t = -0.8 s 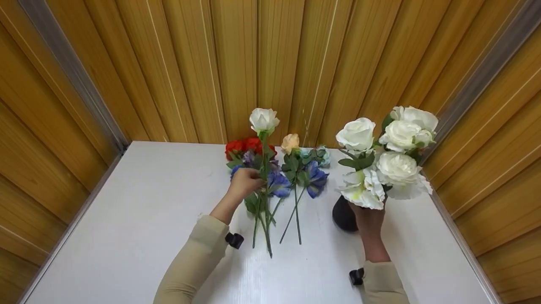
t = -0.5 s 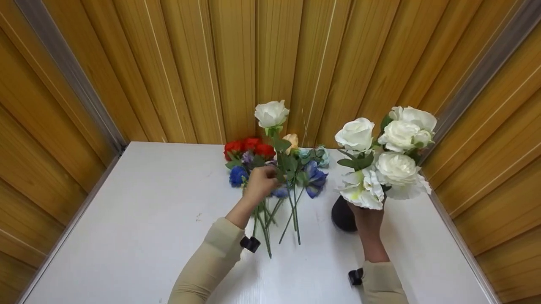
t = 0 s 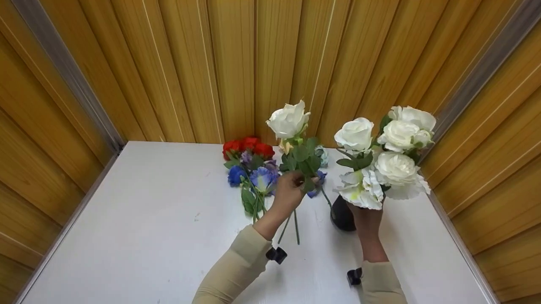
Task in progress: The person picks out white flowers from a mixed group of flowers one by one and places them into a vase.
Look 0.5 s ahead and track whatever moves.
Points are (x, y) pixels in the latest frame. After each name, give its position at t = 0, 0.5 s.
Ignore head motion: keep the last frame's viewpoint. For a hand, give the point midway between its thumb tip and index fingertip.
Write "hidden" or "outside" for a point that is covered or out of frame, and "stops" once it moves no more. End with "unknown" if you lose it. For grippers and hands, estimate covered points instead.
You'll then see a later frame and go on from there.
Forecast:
white rose with leafy stem: (291, 131) (279, 140)
left hand: (321, 181) (331, 171)

